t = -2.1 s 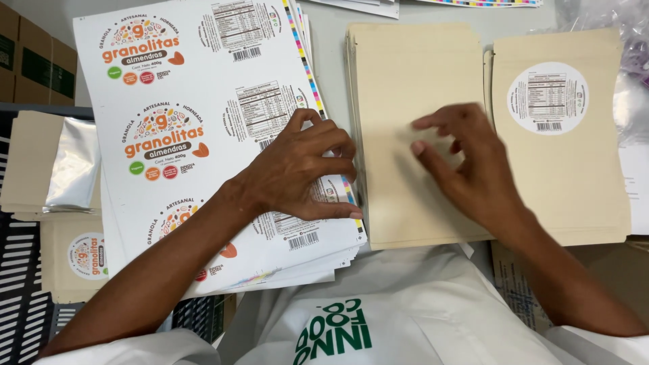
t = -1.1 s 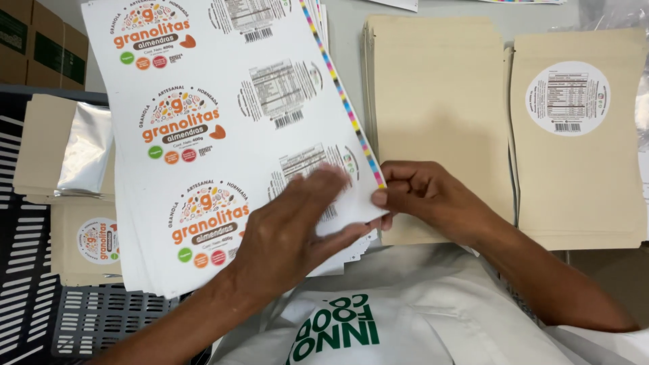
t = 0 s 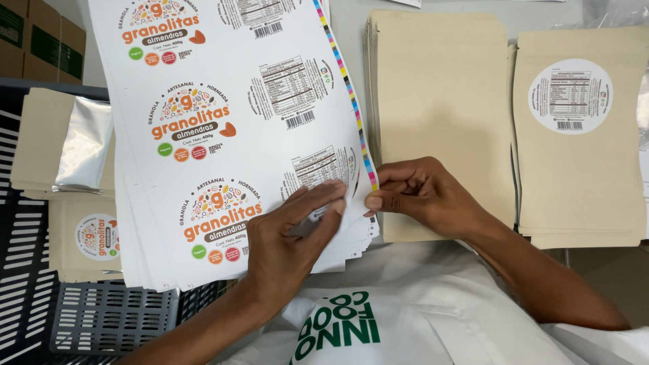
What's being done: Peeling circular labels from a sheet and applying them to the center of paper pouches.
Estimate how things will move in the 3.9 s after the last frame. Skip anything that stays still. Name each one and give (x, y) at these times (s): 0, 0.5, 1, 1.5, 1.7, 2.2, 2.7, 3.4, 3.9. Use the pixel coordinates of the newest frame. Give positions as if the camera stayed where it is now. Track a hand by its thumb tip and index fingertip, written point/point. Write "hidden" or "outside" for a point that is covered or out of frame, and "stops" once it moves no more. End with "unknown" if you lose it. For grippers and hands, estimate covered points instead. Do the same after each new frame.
granolitas label sheet: (235, 122) (230, 122) (232, 128) (235, 128) (235, 128) (235, 128) (235, 128) (233, 121) (268, 140)
round nutrition label: (319, 180) (316, 181) (311, 186) (414, 121) (446, 109) (422, 85) (436, 77) (557, 67) (573, 64)
kraft paper pouch: (442, 125) (442, 125) (442, 125) (442, 125) (442, 125) (442, 125) (449, 117) (564, 106) (630, 86)
left hand: (340, 209)/(340, 189) (334, 204)/(339, 193) (282, 179)/(288, 180) (415, 189)/(412, 146) (427, 111)/(393, 59) (393, 56)/(383, 56) (383, 54)/(372, 27) (389, 128)/(359, 126) (425, 165)/(406, 140)
right hand: (368, 205)/(349, 195) (364, 210)/(347, 198) (370, 178)/(385, 186) (446, 107)/(440, 147) (463, 89)/(451, 120) (443, 55)/(451, 81) (406, 147)/(390, 108) (625, 84)/(648, 68) (372, 98)/(372, 120)

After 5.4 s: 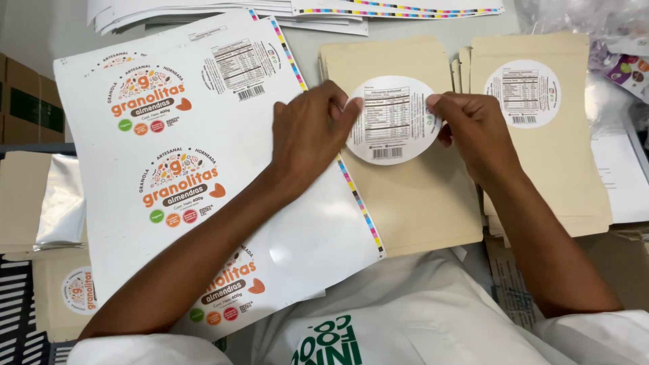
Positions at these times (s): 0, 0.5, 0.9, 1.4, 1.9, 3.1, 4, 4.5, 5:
granolitas label sheet: (225, 174) (225, 174) (225, 174) (225, 174) (222, 179) (309, 110) (390, 16) stops
round nutrition label: (391, 120) (387, 108) (388, 107) (427, 91) (517, 91) stops
round nutrition label: (241, 68) (241, 68) (241, 68) (241, 68) (241, 68) (216, 17) (399, 122) (390, 115) (389, 115)
kraft paper pouch: (404, 147) (404, 147) (405, 146) (436, 123) (533, 129) stops
left hand: (364, 102)/(341, 104) (357, 89)/(344, 80) (349, 85)/(334, 54) (353, 47)/(342, 45) (366, 147)/(326, 148) (223, 21)/(215, 33) (384, 111)/(347, 76) (359, 97)/(347, 105) (351, 90)/(340, 62)
right hand: (431, 99)/(435, 130) (419, 89)/(432, 110) (360, 150)/(347, 116) (497, 112)/(508, 113) (473, 74)/(474, 66) (413, 51)/(412, 49) (432, 93)/(432, 124) (420, 88)/(432, 111) (373, 174)/(357, 138)

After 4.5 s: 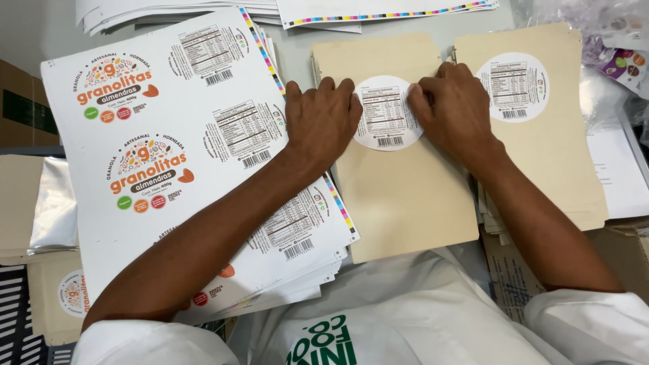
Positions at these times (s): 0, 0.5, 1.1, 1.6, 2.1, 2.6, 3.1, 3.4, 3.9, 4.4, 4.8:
round nutrition label: (385, 113) (384, 114) (518, 75) (513, 93) stops
round nutrition label: (287, 221) (287, 221) (287, 221) (287, 221) (281, 193) (281, 198) (231, 140) (390, 136) (383, 119) (381, 121) (443, 98)
kraft paper pouch: (398, 148) (397, 147) (528, 110) (525, 129) stops
kraft paper pouch: hidden hidden (394, 147) (394, 147) (394, 147) (394, 147) (394, 147) (394, 147) (394, 147) (399, 152) (455, 130)
left hand: (354, 95)/(342, 103) (346, 88)/(335, 60) (345, 140)/(321, 149) (349, 157)/(319, 155) (318, 222)/(312, 207) (282, 215)/(288, 209) (236, 159)/(235, 150) (377, 131)/(345, 93) (351, 94)/(341, 85) (341, 88)/(334, 61) (338, 90)/(324, 80)
right hand: (416, 85)/(428, 108) (369, 173)/(352, 136) (584, 100)/(598, 91) (353, 210)/(349, 218) (332, 218)/(315, 208) (327, 221)/(317, 218) (373, 167)/(355, 161) (430, 114)/(422, 139) (416, 98)/(433, 123) (385, 179)/(369, 145) (520, 108)/(528, 107)

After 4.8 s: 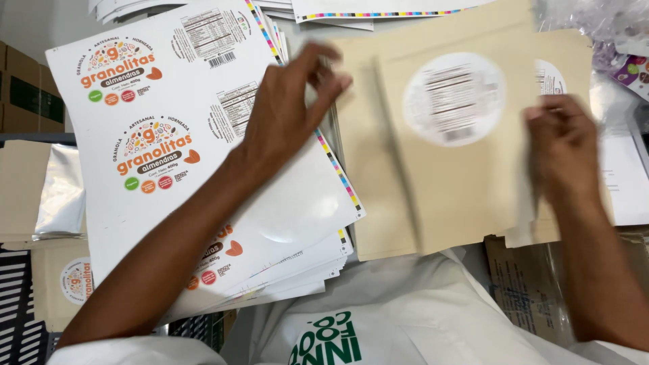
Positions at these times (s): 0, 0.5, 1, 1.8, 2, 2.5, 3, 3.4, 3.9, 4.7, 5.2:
granolitas label sheet: (201, 147) (214, 150) (222, 165) (220, 169) (218, 165) (217, 167) (217, 167) (217, 167) (217, 167) (226, 168) (230, 164)
round nutrition label: (454, 99) (526, 105) (526, 105) (526, 105) (526, 105) (526, 105) (526, 105) (526, 105) (526, 105) hidden hidden
round nutrition label: (241, 112) (241, 112) (261, 135) (253, 134) (168, 103) (387, 132) (410, 112) (394, 110) (393, 109) (527, 106) (527, 106)
kraft paper pouch: (464, 132) (539, 133) (539, 133) (539, 133) (539, 133) (539, 133) (539, 133) (539, 133) (539, 133) hidden hidden
kraft paper pouch: (375, 152) (375, 152) (375, 152) (375, 152) (375, 152) (375, 152) (375, 152) (375, 152) (407, 143) (538, 134) (538, 134)
left hand: (352, 85)/(338, 75) (385, 178)/(352, 167) (319, 157)/(302, 130) (231, 121)/(238, 125) (115, 83)/(110, 124) (385, 138)/(351, 86) (366, 88)/(358, 103) (361, 89)/(353, 87) (350, 83)/(347, 50) (366, 139)/(345, 122) (293, 12)/(280, 12)
right hand: (532, 111)/(540, 111) (449, 90)/(434, 104) (321, 144)/(308, 143) (319, 156)/(323, 143) (323, 162)/(325, 129) (424, 106)/(430, 139) (448, 86)/(444, 107) (425, 89)/(438, 109) (383, 174)/(368, 134) (519, 79)/(527, 70) (379, 72)/(378, 70)

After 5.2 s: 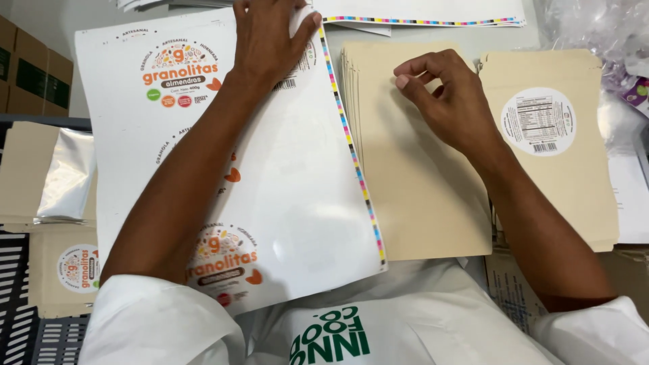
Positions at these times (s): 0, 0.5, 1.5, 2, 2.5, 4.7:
granolitas label sheet: (241, 160) (254, 155) (249, 170) (249, 170) (249, 170) (397, 22)
granolitas label sheet: hidden (116, 170) (116, 170) (116, 170) (116, 170) (235, 157)
round nutrition label: (289, 59) (300, 55) (335, 45) (431, 117) (422, 113) (536, 113)
kraft paper pouch: (421, 150) (421, 150) (421, 150) (421, 150) (423, 149) (553, 145)
right hand: (399, 79)/(397, 77) (337, 89)/(331, 82) (379, 71)/(366, 92) (454, 96)/(459, 132) (437, 98)/(457, 107) (506, 8)/outside

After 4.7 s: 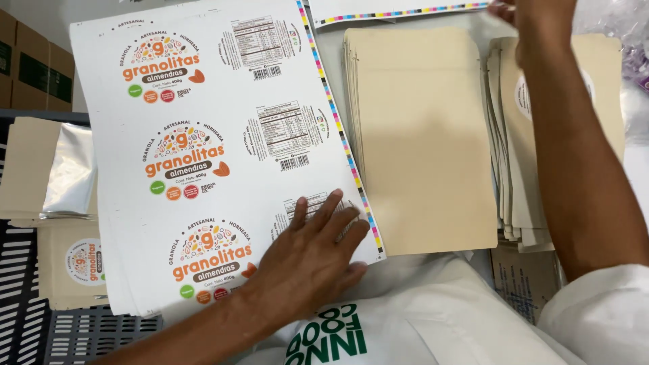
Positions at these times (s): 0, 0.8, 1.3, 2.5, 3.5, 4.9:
granolitas label sheet: (401, 7) (414, 17) stops
granolitas label sheet: (233, 152) (221, 141) (222, 143) (225, 141) (225, 141) (238, 153)
round nutrition label: (312, 218) (297, 205) (245, 182) (411, 121) (536, 83) (529, 95)
round nutrition label: (286, 135) (286, 135) (286, 135) (286, 135) (286, 135) (143, 74)
kraft paper pouch: (424, 142) (424, 142) (424, 142) (424, 142) (541, 121) (549, 132)
left hand: (360, 271)/(363, 226) (325, 240)/(327, 220) (199, 174)/(208, 175) (381, 92)/(369, 74) (373, 222)/(351, 140) (126, 78)/(133, 78)
right hand: outside (344, 224)/(321, 208) (356, 230)/(354, 166) (437, 91)/(459, 119) (601, 94)/(630, 81) (341, 136)/(354, 121)

